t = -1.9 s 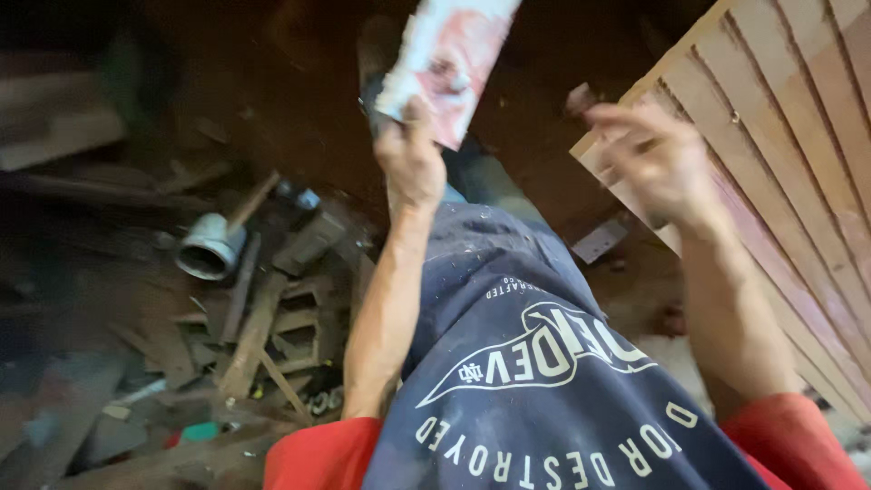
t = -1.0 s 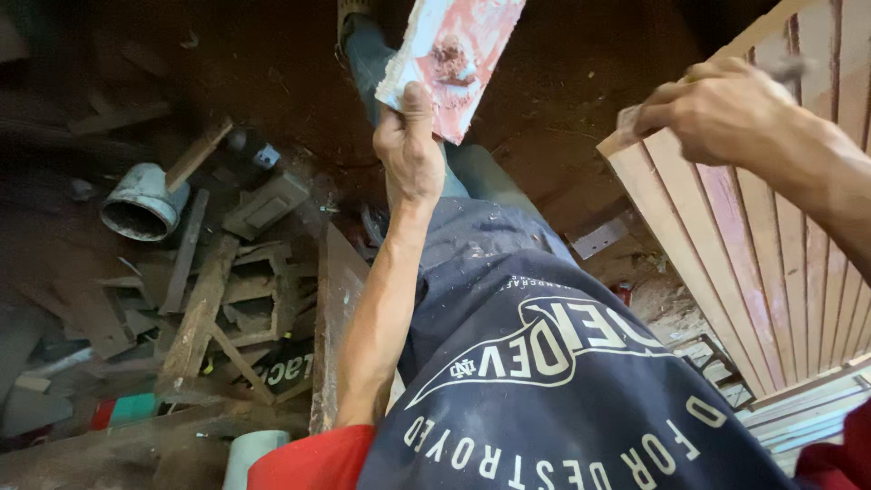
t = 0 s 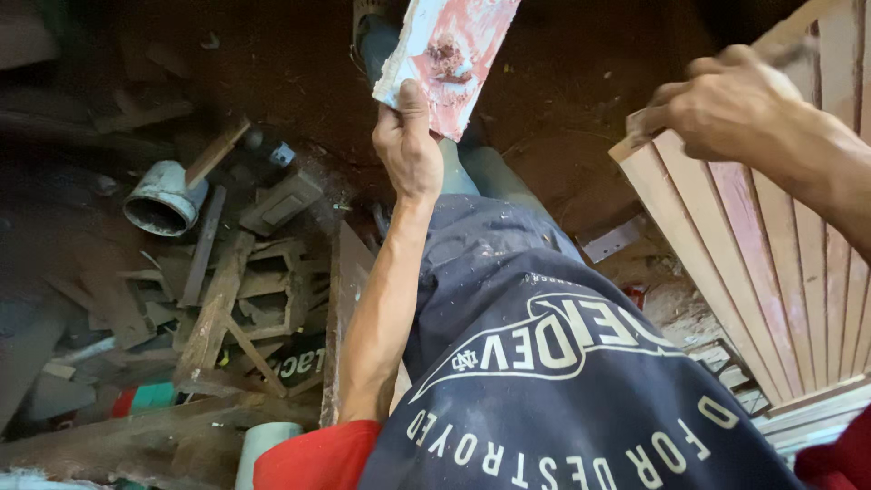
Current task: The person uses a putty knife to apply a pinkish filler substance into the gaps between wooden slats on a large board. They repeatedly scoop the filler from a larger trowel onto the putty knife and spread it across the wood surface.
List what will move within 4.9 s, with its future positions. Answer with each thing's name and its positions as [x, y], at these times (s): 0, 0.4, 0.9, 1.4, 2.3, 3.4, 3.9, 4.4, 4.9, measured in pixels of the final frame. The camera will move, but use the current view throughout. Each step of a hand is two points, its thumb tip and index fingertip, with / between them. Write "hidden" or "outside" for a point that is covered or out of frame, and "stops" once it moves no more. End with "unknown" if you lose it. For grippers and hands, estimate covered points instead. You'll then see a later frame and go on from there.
white rectangular filler palette: [448, 46] [456, 43] [461, 40] [483, 22] [704, 24] [869, 158] [707, 293] [690, 348] [779, 364]
pink-stained putty knife: [670, 112] [763, 52] [749, 82] [638, 142] [742, 192] [806, 248] [586, 377] [567, 360] [707, 400]
left hand: [407, 88]/[415, 67] [415, 81]/[427, 64] [418, 74]/[427, 54] [423, 76]/[426, 52] [570, 117]/[582, 50] [849, 141]/[827, 132] [744, 273]/[729, 268] [716, 331]/[700, 331] [804, 359]/[783, 349]
right hand: [691, 133]/[662, 121] [766, 88]/[743, 77] [747, 126]/[730, 109] [612, 136]/[623, 130] [743, 221]/[724, 172] [768, 264]/[785, 249] [609, 376]/[603, 355] [579, 364]/[574, 352] [714, 405]/[713, 394]

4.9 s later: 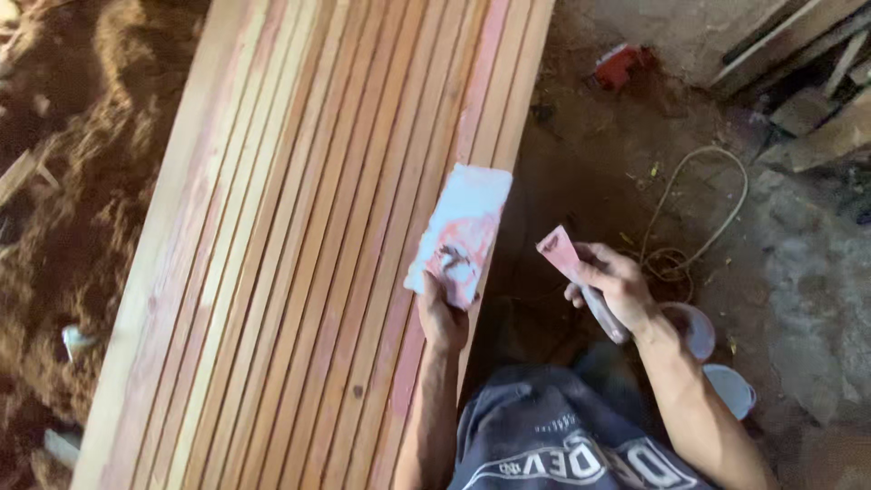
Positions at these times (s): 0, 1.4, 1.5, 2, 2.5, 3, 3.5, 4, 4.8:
white rectangular filler palette: [460, 235] outside outside outside outside outside outside outside outside
pink-stained putty knife: [581, 278] outside outside outside outside outside outside outside outside
left hand: [422, 274]/[442, 254] outside outside outside outside outside outside outside outside
right hand: [580, 267]/[568, 257] outside outside outside outside outside outside outside outside

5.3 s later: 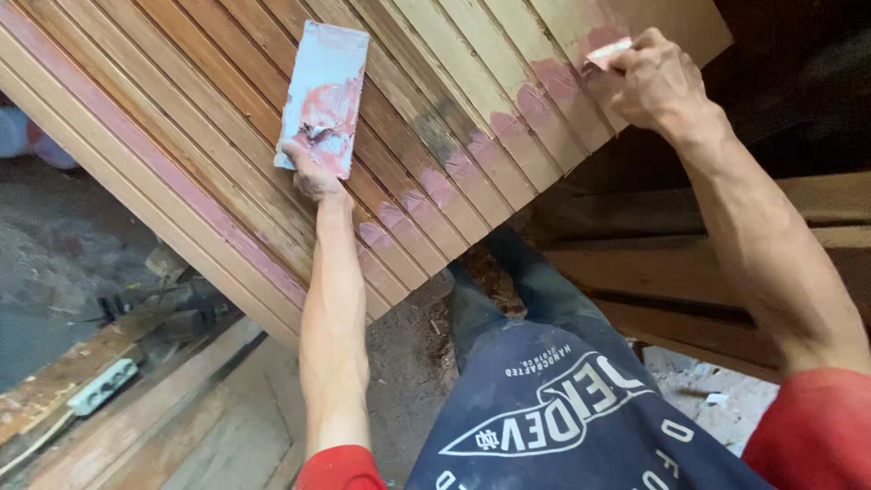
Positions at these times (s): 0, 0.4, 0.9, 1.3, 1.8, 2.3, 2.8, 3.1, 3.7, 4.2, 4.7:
pink-stained putty knife: [619, 60] [617, 60] [575, 103] [588, 107] [573, 91] [556, 117] [547, 91] [558, 130] [533, 149] [549, 168] [557, 130]
left hand: [281, 143]/[301, 132] [288, 141]/[306, 139] [288, 138]/[310, 131] [287, 137]/[309, 131] [291, 137]/[316, 131] [291, 135]/[318, 129] [291, 134]/[317, 130] [293, 135]/[318, 130] [291, 133]/[325, 137] [286, 136]/[319, 129] [293, 135]/[315, 129]
right hand: [628, 89]/[611, 76] [625, 86]/[610, 75] [577, 125]/[568, 112] [600, 124]/[583, 113] [601, 95]/[587, 97] [562, 140]/[554, 122] [558, 111]/[543, 102] [584, 138]/[578, 137] [535, 164]/[526, 158] [548, 167]/[536, 163] [569, 133]/[551, 118]

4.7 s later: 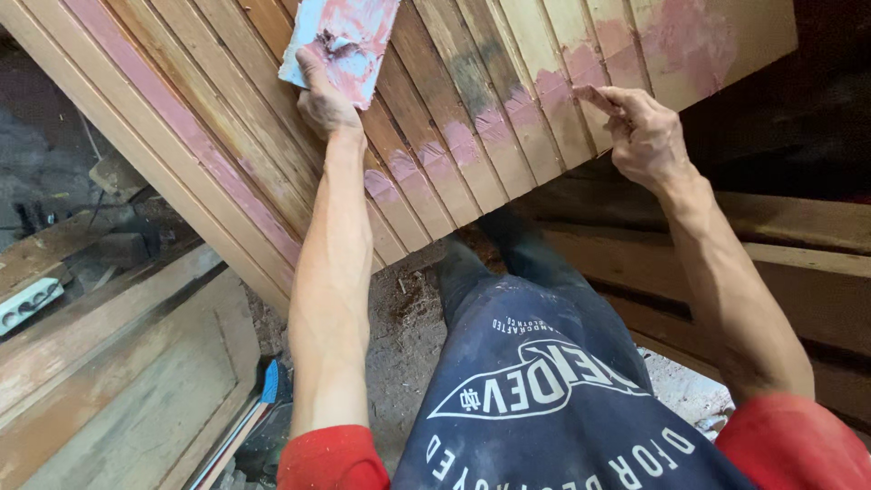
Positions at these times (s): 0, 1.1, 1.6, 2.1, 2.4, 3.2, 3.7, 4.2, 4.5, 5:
white rectangular filler palette: [343, 27] [381, 85] [383, 84] [367, 78] [347, 5] outside outside outside stops
pink-stained putty knife: [606, 105] [506, 123] [505, 124] [546, 192] [651, 184] [673, 158] [730, 113] [692, 140] [686, 121] [692, 136]
left hand: [299, 50]/[322, 48] [337, 57]/[359, 78] [341, 60]/[362, 78] [330, 52]/[353, 65] [308, 39]/[327, 52] [278, 37]/[285, 28] [273, 38]/[279, 27] [296, 31]/[297, 14] [304, 26]/[302, 7] [303, 28]/[300, 10]
right hand: [618, 111]/[604, 90] [518, 147]/[503, 134] [514, 146]/[494, 136] [548, 205]/[543, 178] [638, 191]/[659, 167] [662, 172]/[678, 147] [737, 131]/[736, 107] [694, 144]/[697, 122] [688, 122]/[688, 106] [691, 148]/[692, 129]

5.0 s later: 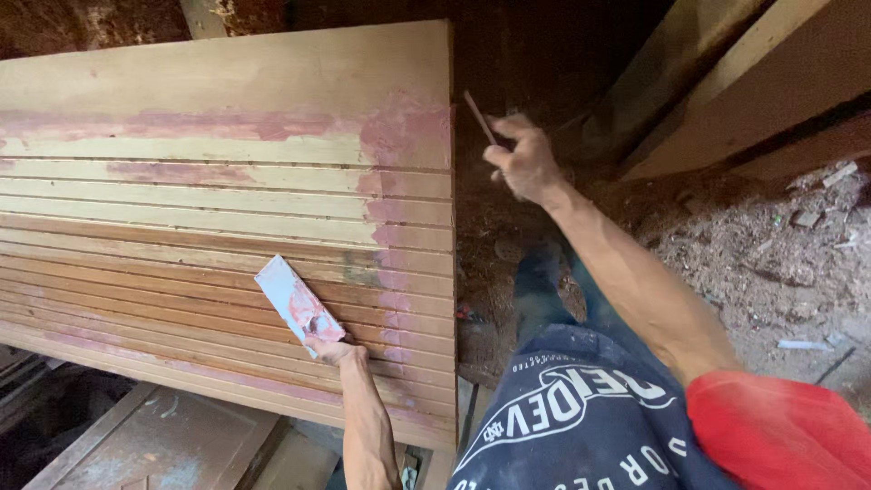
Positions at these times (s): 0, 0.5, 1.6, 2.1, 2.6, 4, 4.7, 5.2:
white rectangular filler palette: [299, 305] [299, 303] [331, 309] [354, 330] [309, 233] [307, 217] stops
pink-stained putty knife: [490, 136] [470, 175] [409, 349] [387, 385] [468, 298] [472, 146] [497, 111] [489, 164]
left hand: [299, 338]/[303, 318] [301, 338]/[305, 324] [344, 374]/[350, 336] [364, 389]/[390, 356] [313, 300]/[348, 302] [299, 265]/[321, 257] stops
right hand: [491, 152]/[492, 122] [465, 179]/[455, 162] [415, 362]/[393, 338] [398, 389]/[379, 379] [478, 315]/[465, 291] [477, 162]/[465, 134] [497, 134]/[491, 101] [493, 176]/[477, 143]

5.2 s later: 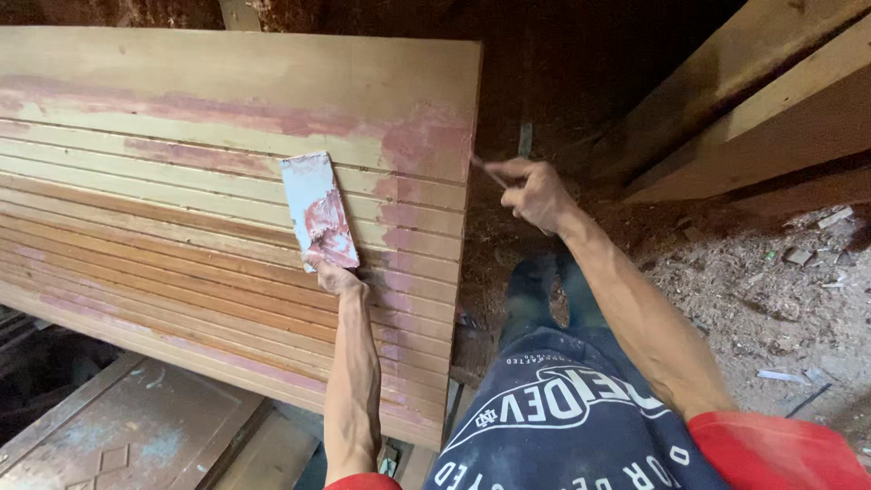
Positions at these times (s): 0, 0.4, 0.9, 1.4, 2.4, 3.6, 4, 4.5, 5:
white rectangular filler palette: [318, 211] [317, 211] [320, 210] [320, 208] [322, 213] [324, 206] [323, 208] [334, 200] [334, 204]
pink-stained putty knife: [502, 184] [498, 196] [506, 183] [521, 133] [515, 179] [489, 152] [509, 145] [481, 151] [481, 169]
left hand: [305, 254]/[322, 245] [305, 255]/[325, 247] [308, 254]/[320, 239] [307, 253]/[322, 240] [307, 253]/[322, 239] [311, 249]/[328, 238] [311, 251]/[328, 238] [318, 246]/[350, 243] [315, 251]/[340, 241]
right hand: [505, 196]/[493, 162] [494, 203]/[490, 168] [502, 188]/[487, 159] [517, 158]/[517, 129] [506, 190]/[502, 156] [487, 165]/[483, 135] [509, 170]/[502, 140] [490, 175]/[473, 154] [480, 168]/[479, 168]

